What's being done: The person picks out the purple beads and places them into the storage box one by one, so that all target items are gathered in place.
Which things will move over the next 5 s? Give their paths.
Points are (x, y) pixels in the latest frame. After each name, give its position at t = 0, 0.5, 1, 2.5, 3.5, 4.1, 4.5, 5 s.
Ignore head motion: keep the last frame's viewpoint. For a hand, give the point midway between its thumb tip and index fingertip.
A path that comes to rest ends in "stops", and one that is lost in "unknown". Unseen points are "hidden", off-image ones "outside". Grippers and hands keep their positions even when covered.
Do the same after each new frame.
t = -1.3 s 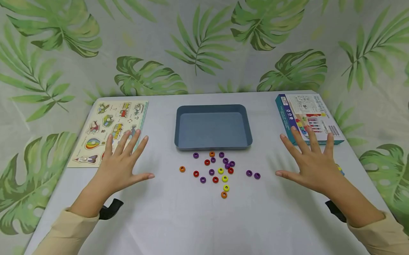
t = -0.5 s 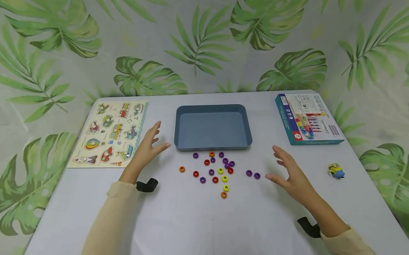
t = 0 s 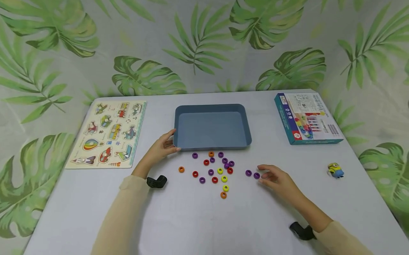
purple bead: (256, 176) (258, 175) (240, 139) (223, 139) stops
purple bead: (248, 173) (248, 173) (248, 173) (248, 173) (247, 170) (240, 134) (229, 128) (228, 132)
right hand: (260, 173) (258, 175) (241, 140) (239, 138) (248, 169) (241, 135) (231, 129) (229, 129)

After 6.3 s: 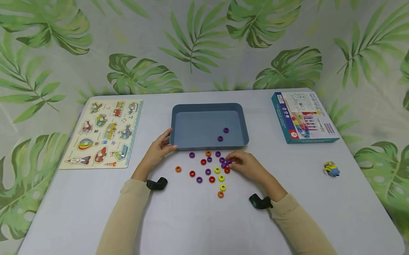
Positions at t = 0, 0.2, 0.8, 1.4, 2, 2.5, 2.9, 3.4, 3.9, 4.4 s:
purple bead: (228, 162) (229, 160) (227, 133) (226, 136) stops
purple bead: (224, 166) (224, 166) (224, 166) (224, 166) (224, 166) (226, 162) (225, 141) (219, 128) (220, 132) (222, 134)
right hand: (229, 162) (229, 159) (227, 132) (226, 134) (228, 158) (227, 162) (227, 142) (220, 127) (220, 129) (227, 143)

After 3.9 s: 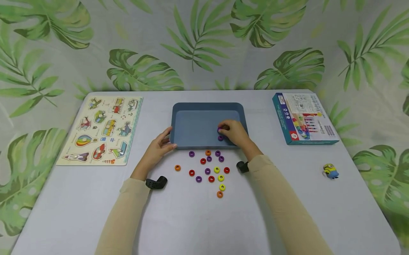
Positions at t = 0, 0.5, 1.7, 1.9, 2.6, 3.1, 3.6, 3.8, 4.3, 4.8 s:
purple bead: (221, 159) (221, 159) (229, 137) (227, 130) (220, 129) stops
right hand: (221, 129) (228, 143) (230, 138) (228, 129) (222, 127) (225, 143) (222, 155) (221, 155) (218, 157) (222, 148)

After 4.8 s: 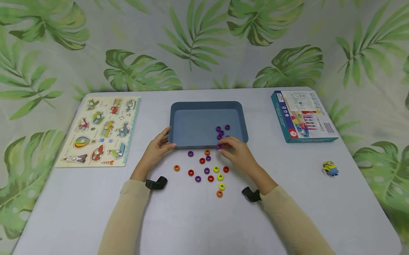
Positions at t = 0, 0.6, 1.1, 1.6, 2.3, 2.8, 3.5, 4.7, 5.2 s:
purple bead: (220, 146) (212, 132) stops
purple bead: (208, 158) (208, 158) (208, 158) (208, 158) (212, 149) (226, 128) hidden (225, 131) (225, 131)
purple bead: (206, 171) (206, 171) (206, 171) (206, 171) (206, 171) (206, 171) (206, 171) (207, 156) (212, 138)
right hand: (221, 148) (213, 132) (214, 136) (211, 158) (214, 150) (228, 128) (221, 135) (209, 156) (212, 138)

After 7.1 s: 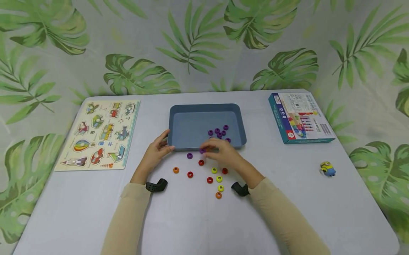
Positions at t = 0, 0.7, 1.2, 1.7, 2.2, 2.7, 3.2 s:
purple bead: (203, 150) (218, 123) (219, 124) (219, 124) (219, 124) (219, 124) hidden
purple bead: (189, 156) (189, 156) (189, 156) (189, 156) (190, 156) (190, 161) (208, 127)
right hand: (205, 151) (219, 122) (219, 122) (199, 148) (191, 158) (191, 162) (208, 129)

